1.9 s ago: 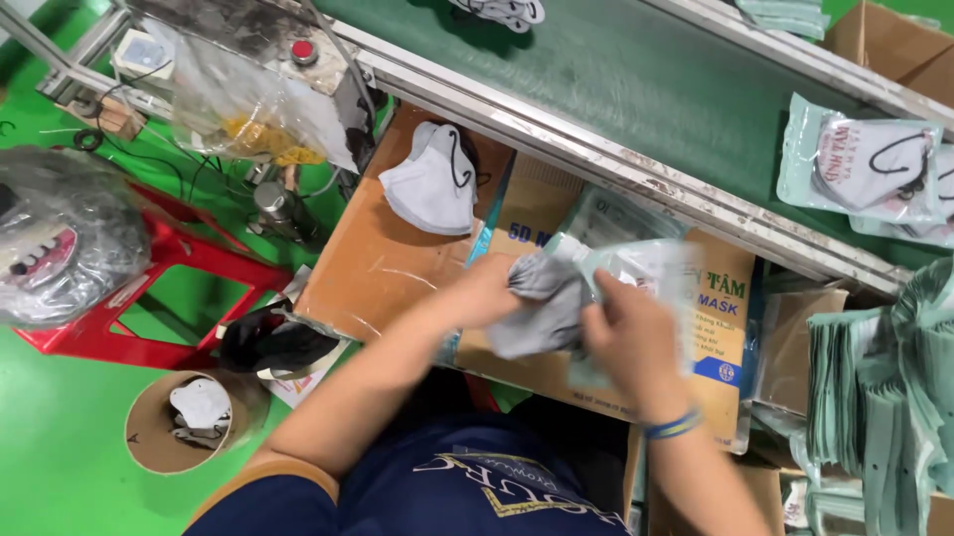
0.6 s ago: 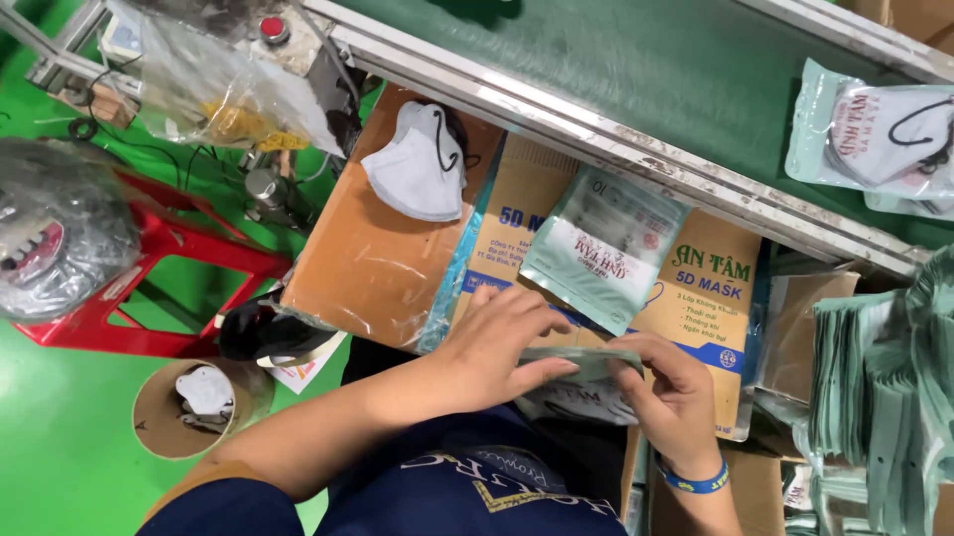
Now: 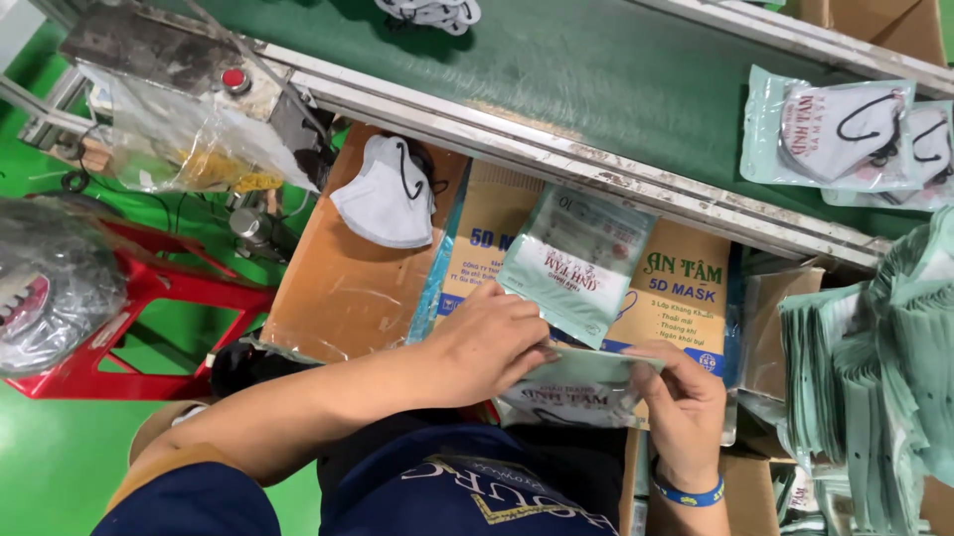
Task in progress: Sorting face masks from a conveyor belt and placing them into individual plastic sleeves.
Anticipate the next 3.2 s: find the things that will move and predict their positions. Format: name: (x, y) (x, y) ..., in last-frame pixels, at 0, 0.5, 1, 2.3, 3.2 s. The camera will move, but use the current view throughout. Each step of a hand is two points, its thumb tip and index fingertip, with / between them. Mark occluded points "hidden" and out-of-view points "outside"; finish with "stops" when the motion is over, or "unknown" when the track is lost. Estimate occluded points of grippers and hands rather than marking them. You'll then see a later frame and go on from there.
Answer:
stack of grey face masks: (569, 402) (735, 253) (712, 76) stops
mint green plastic sleeve: (574, 389) (735, 228) (699, 68) stops
stack of grey face masks: (432, 13) (432, 13) outside (501, 329) (510, 387)
left hand: (544, 363)/(537, 352) (671, 168)/(646, 176) (404, 18)/outside (493, 348)/(498, 279) (488, 376)/(542, 311)
right hand: (637, 367)/(628, 356) (832, 343)/(870, 317) (730, 308)/(741, 297) (508, 353)/(523, 311) (564, 319)/(565, 301)

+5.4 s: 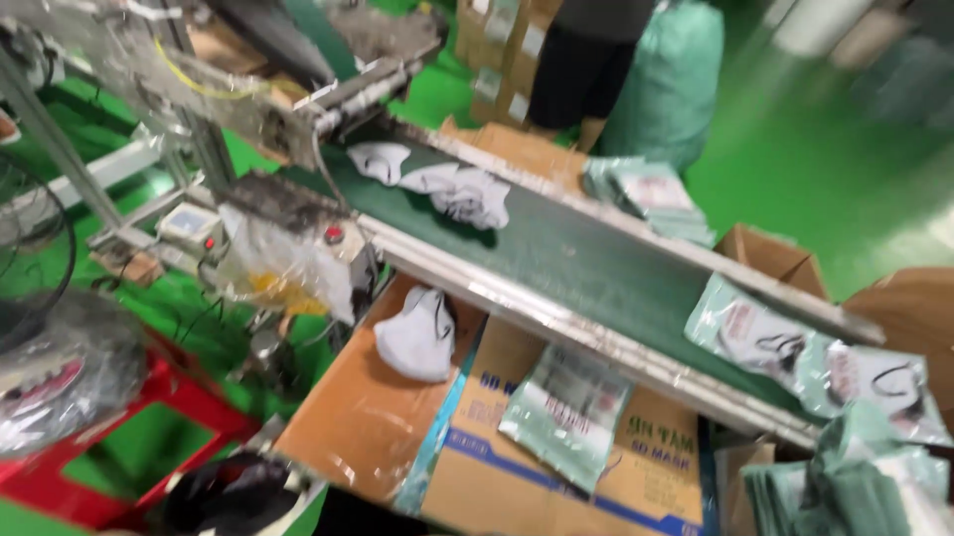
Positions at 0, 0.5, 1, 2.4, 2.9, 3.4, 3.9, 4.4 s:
mint green plastic sleeve: hidden hidden outside (723, 329) stops
stack of grey face masks: (464, 195) (464, 195) (464, 195) (510, 182) (558, 420) (491, 446) (510, 465) (493, 486)

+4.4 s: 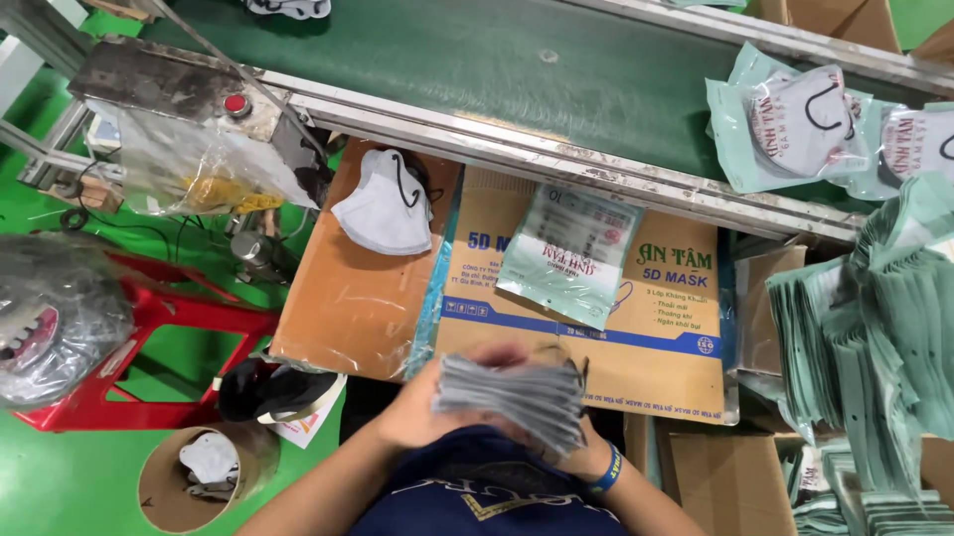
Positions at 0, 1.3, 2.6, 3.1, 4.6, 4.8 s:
stack of grey face masks: (511, 399) (544, 371) (534, 312) (574, 402) (663, 76) (663, 76)
mint green plastic sleeve: (571, 253) (573, 248) (582, 302) (563, 396) (649, 74) (649, 74)
stack of grey face masks: (289, 7) (289, 7) (289, 7) (289, 7) outside (395, 14)
left hand: (476, 431)/(500, 340) (544, 383)/(563, 357) (525, 335)/(530, 314) (563, 409)/(577, 376) (381, 46)/outside (407, 38)/(420, 19)
right hand: (510, 430)/(505, 400) (558, 300)/(551, 275) (529, 353)/(535, 311) (552, 394)/(551, 342) unknown

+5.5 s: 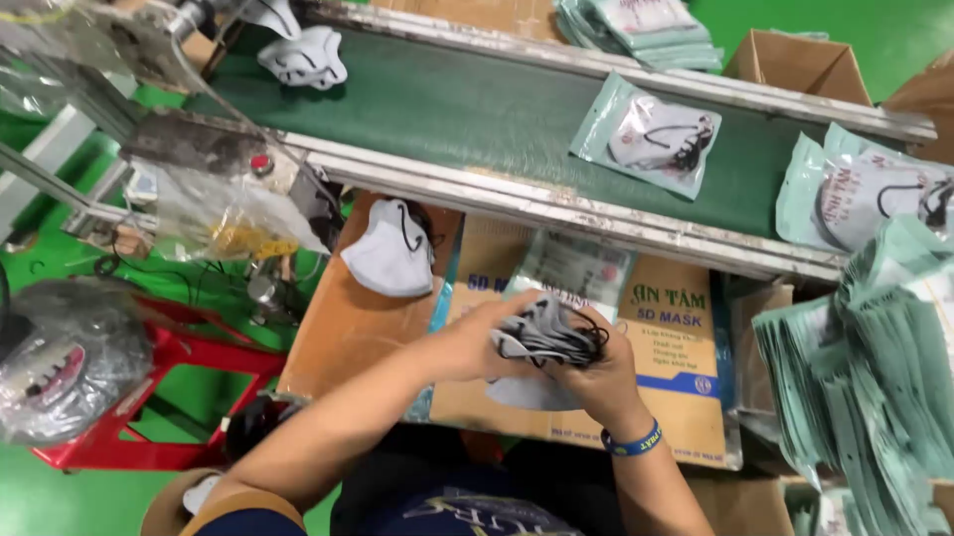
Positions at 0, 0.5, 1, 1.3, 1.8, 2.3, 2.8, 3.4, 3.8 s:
stack of grey face masks: (547, 337) (507, 375) (535, 404) (494, 382) (539, 430) (512, 366) (563, 406) (557, 456) (580, 343)
mint green plastic sleeve: (574, 271) (574, 271) (574, 271) (570, 299) (576, 289) (564, 341) (539, 414) (554, 443) (593, 326)
left hand: (522, 377)/(539, 289) (501, 411)/(503, 352) (500, 443)/(517, 386) (488, 378)/(505, 332) (535, 426)/(556, 386) (506, 365)/(511, 344) (540, 419)/(558, 412) (530, 423)/(526, 408) (559, 300)/(562, 287)
right hand: (545, 363)/(558, 321) (518, 407)/(529, 371) (531, 422)/(532, 386) (565, 351)/(558, 333) (564, 330)/(557, 311) (567, 352)/(553, 336) (505, 466)/(483, 412) (570, 414)/(569, 406) (699, 374)/(711, 360)

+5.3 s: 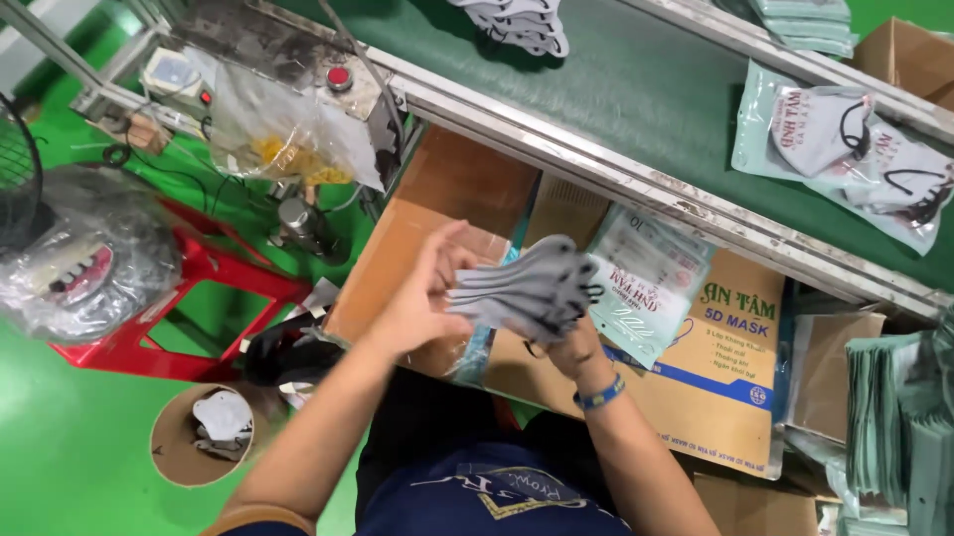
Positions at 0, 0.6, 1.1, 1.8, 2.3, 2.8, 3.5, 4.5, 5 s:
stack of pale grey face masks: (525, 290) (561, 403) (592, 396) (601, 334) (581, 424) (581, 437) (601, 437) (766, 296) (873, 116)
mint green plastic sleeve: (644, 283) (629, 284) (635, 337) (610, 350) (585, 429) (587, 443) (620, 434) (754, 272) (858, 113)
stack of grey face masks: (516, 22) (516, 22) (516, 22) (516, 22) (516, 22) (516, 22) (516, 22) (516, 22) (455, 13)
left hand: (478, 330)/(472, 247) (546, 399)/(580, 337) (563, 392)/(575, 366) (549, 336)/(561, 322) (546, 436)/(545, 417) (559, 427)/(561, 409) (565, 438)/(560, 424) (714, 200)/(693, 208) (478, 101)/(509, 14)
right hand: (513, 339)/(507, 300) (598, 341)/(601, 331) (635, 314)/(619, 305) (538, 374)/(549, 326) (591, 417)/(598, 397) (602, 407)/(604, 401) (675, 412)/(659, 397) unknown

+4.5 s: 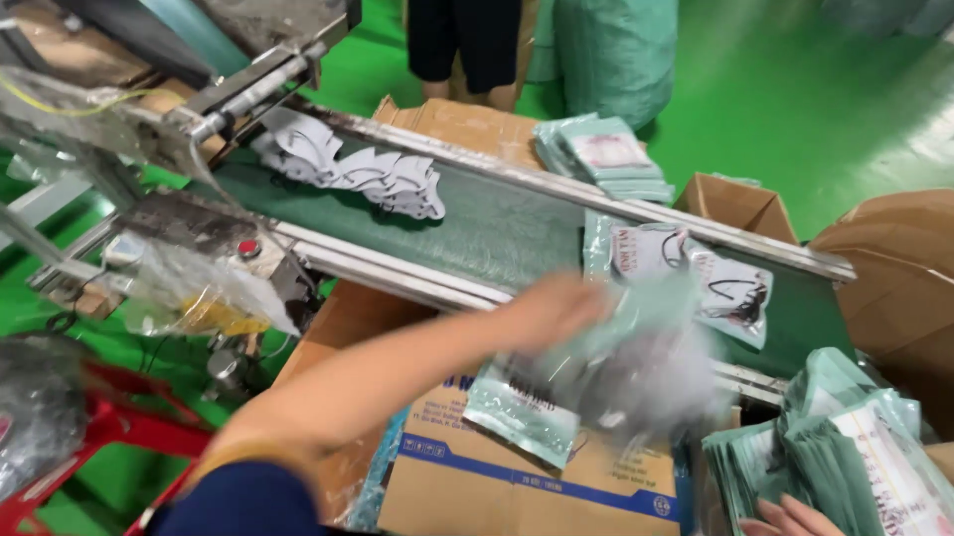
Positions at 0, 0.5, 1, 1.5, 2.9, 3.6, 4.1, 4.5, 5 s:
stack of pale grey face masks: (650, 381) (779, 286) stops
mint green plastic sleeve: (634, 360) (766, 284) stops
stack of grey face masks: (391, 182) (393, 183) (440, 180) (536, 368) (482, 455) (439, 443) (492, 505) (475, 444) (497, 401)
mint green plastic sleeve: (525, 405) (525, 405) (525, 405) (525, 405) (525, 405) (538, 379) (539, 372) (511, 391) (545, 400)
left hand: (604, 306)/(593, 314) (423, 239)/(442, 178) (443, 194)/(447, 188) (497, 377)/(489, 301) (468, 462)/(482, 425) (427, 456)/(452, 418) (494, 506)/(503, 477) (472, 454)/(495, 439) (497, 435)/(507, 421)

